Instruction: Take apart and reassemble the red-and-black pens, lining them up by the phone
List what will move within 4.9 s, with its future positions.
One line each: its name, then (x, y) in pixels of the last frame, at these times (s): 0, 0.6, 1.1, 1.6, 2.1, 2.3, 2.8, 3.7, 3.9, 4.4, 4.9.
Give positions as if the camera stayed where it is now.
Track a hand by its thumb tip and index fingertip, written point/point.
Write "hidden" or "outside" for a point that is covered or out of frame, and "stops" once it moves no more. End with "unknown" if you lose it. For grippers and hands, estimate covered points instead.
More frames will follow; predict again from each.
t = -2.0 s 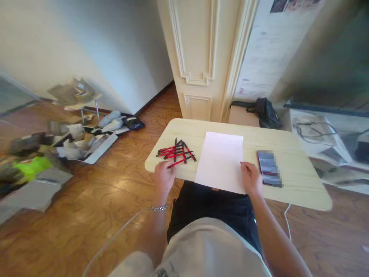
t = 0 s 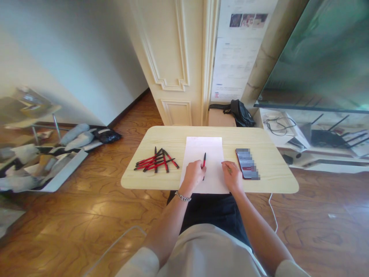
left hand: (206, 167)/(204, 170) (194, 168)/(194, 170) (194, 170)/(194, 172) (197, 168)/(197, 170) (206, 165)/(205, 168) (207, 166)/(206, 169) (207, 167)/(206, 173) (207, 169)/(208, 168) (206, 169)/(207, 166) stops
right hand: (225, 165)/(222, 164) (221, 166)/(217, 164) (203, 159)/(207, 162) (204, 156)/(207, 161) (204, 156)/(201, 156) (204, 152)/(202, 157) (207, 153)/(202, 158) (204, 155)/(202, 157) stops

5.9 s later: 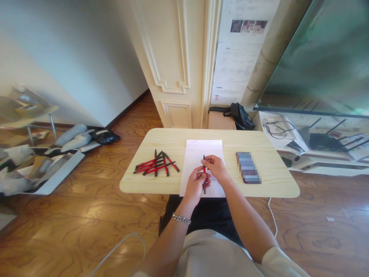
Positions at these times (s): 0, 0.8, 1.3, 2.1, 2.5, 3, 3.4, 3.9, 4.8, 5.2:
red-and-black pen (red barrel): (205, 177) (204, 178) (204, 180) (194, 183) (196, 182) (198, 184) (198, 183) (202, 184) (202, 183) (205, 180)
black pen tip section: hidden hidden (204, 161) (196, 158) stops
thin pen ink refill: hidden hidden hidden (191, 165) (193, 165) (197, 166) (196, 165) (205, 158) (209, 162) (209, 161)
left hand: (208, 174)/(206, 168) (207, 175)/(206, 169) (207, 176)/(206, 170) (196, 177)/(195, 171) (199, 175)/(198, 169) (202, 178)/(201, 172) (202, 177)/(200, 171) (206, 178)/(204, 172) (205, 175)/(203, 170) (206, 171)/(205, 171)
right hand: (203, 160)/(203, 160) (204, 161)/(202, 159) (204, 157)/(202, 155) (196, 160)/(197, 160) (199, 157)/(198, 162) (203, 158)/(204, 163) (203, 159)/(204, 163) (206, 155)/(206, 161) (209, 156)/(212, 162) (207, 165)/(204, 171)

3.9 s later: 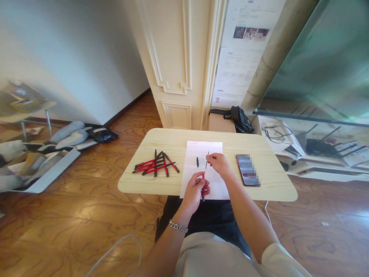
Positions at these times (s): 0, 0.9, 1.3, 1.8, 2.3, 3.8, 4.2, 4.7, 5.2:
red-and-black pen (red barrel): (203, 185) (203, 184) (206, 182) (207, 181) (204, 180) (217, 167) (218, 163) stops
left hand: (207, 180)/(205, 174) (207, 177)/(204, 172) (208, 172)/(206, 173) (209, 172)/(207, 173) (206, 172)/(205, 173) (211, 168)/(209, 168) (200, 173)/(199, 172) (194, 175)/(193, 174) (198, 176)/(196, 174)
right hand: (207, 157)/(207, 162) (209, 158)/(212, 164) (208, 167)/(205, 173) (207, 168)/(204, 168) (213, 160)/(212, 162) (216, 167)/(216, 165) (217, 164)/(218, 165) (231, 163)/(228, 165) (216, 159)/(219, 163)

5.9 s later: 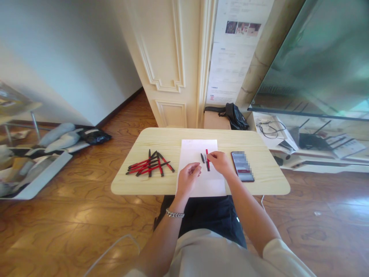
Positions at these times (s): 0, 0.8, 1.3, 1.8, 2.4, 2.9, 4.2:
red-and-black pen (red barrel): (208, 160) (194, 169) (197, 172) (198, 172) (196, 172) (195, 172) (199, 174)

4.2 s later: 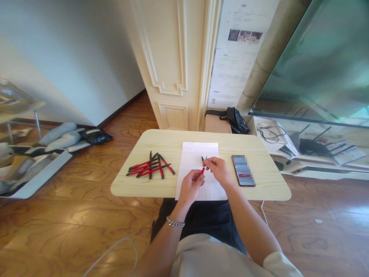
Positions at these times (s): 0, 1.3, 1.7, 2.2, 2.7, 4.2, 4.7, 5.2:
red-and-black pen (red barrel): (200, 176) (194, 175) (196, 178) (195, 178) (195, 177) (193, 178) (190, 178) (196, 178)
black pen tip section: (203, 160) (200, 162) (201, 168) (192, 161) (192, 161) (192, 161) (187, 157) (206, 154)
thin pen ink refill: (205, 162) (198, 162) (200, 165) (199, 165) (199, 163) (197, 165) (194, 163) (200, 164)
white sheet of paper: (201, 169) (201, 169) (200, 176) stops
left hand: (205, 175)/(204, 173) (199, 175)/(198, 173) (200, 177)/(199, 175) (200, 177)/(199, 175) (200, 177)/(198, 175) (198, 178)/(196, 176) (195, 177)/(193, 175) (200, 178)/(199, 176)
right hand: (206, 161)/(204, 164) (201, 159)/(203, 160) (202, 163)/(204, 166) (203, 165)/(204, 165) (206, 159)/(204, 158) (199, 161)/(196, 160) (194, 158)/(193, 157) (211, 153)/(210, 153)

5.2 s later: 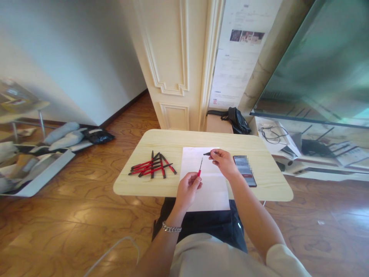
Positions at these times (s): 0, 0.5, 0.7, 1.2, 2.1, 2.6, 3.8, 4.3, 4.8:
black pen tip section: (209, 154) (212, 153) (212, 153) (211, 154) (205, 164) (206, 166) stops
right hand: (213, 153)/(211, 153) (211, 152)/(211, 147) (211, 153)/(210, 147) (211, 154)/(209, 149) (207, 165)/(205, 166) (202, 167)/(204, 168) (207, 164)/(207, 165) stops

